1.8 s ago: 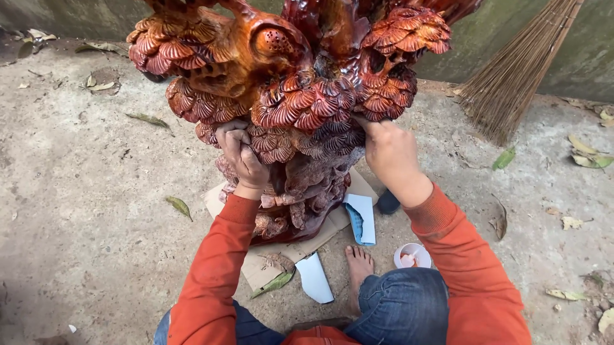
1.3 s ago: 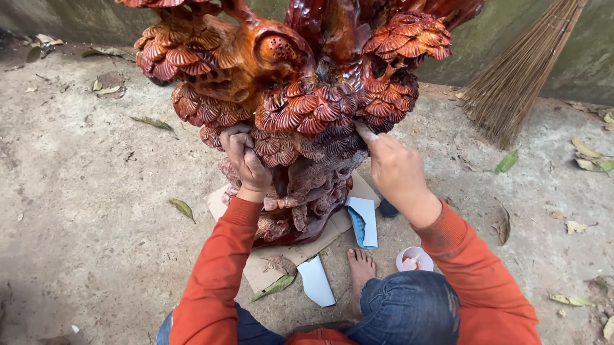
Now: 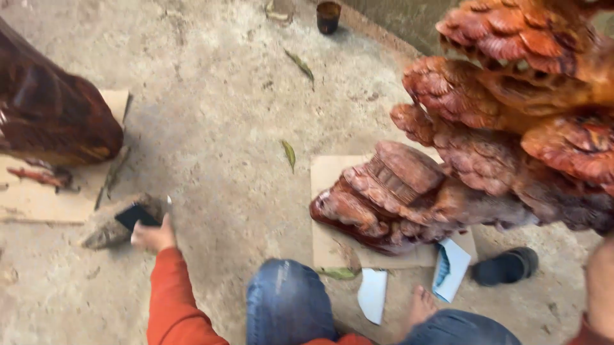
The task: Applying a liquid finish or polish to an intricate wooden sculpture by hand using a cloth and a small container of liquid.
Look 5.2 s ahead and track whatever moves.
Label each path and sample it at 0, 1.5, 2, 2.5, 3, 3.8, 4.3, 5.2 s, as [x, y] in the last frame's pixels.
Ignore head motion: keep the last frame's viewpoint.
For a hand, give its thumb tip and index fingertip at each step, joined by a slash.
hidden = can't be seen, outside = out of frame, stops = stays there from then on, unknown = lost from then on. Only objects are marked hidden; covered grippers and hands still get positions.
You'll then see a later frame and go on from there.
black smartphone: [137, 218] [404, 230] [453, 278] [453, 265] [411, 254] [162, 228] [147, 220] [152, 231]
small folded blue-grey cloth or sandpaper: hidden hidden [452, 239] [445, 232] [447, 256] [376, 235] [359, 212] [503, 214]
left hand: [169, 210]/[139, 217] [408, 232]/[360, 174] [439, 216]/[397, 198] [413, 214]/[399, 193] [415, 235]/[386, 197] [180, 214]/[138, 226] [166, 216]/[126, 229] [227, 213]/[197, 203]

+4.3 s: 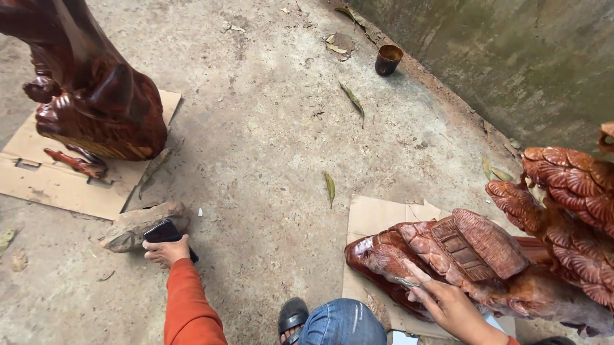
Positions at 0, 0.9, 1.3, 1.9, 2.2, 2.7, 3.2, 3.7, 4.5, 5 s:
small folded blue-grey cloth or sandpaper: [408, 284] [592, 334] outside outside outside outside outside outside outside outside
left hand: [187, 235]/[144, 243] [253, 245]/[223, 229] [513, 289]/[553, 275] [567, 298]/outside [560, 296]/outside [575, 307]/outside [606, 315]/outside [610, 316]/outside [592, 300]/[609, 291] [584, 301]/[593, 293]
right hand: [417, 294]/[409, 268] outside/[599, 334] outside outside outside outside outside outside outside outside

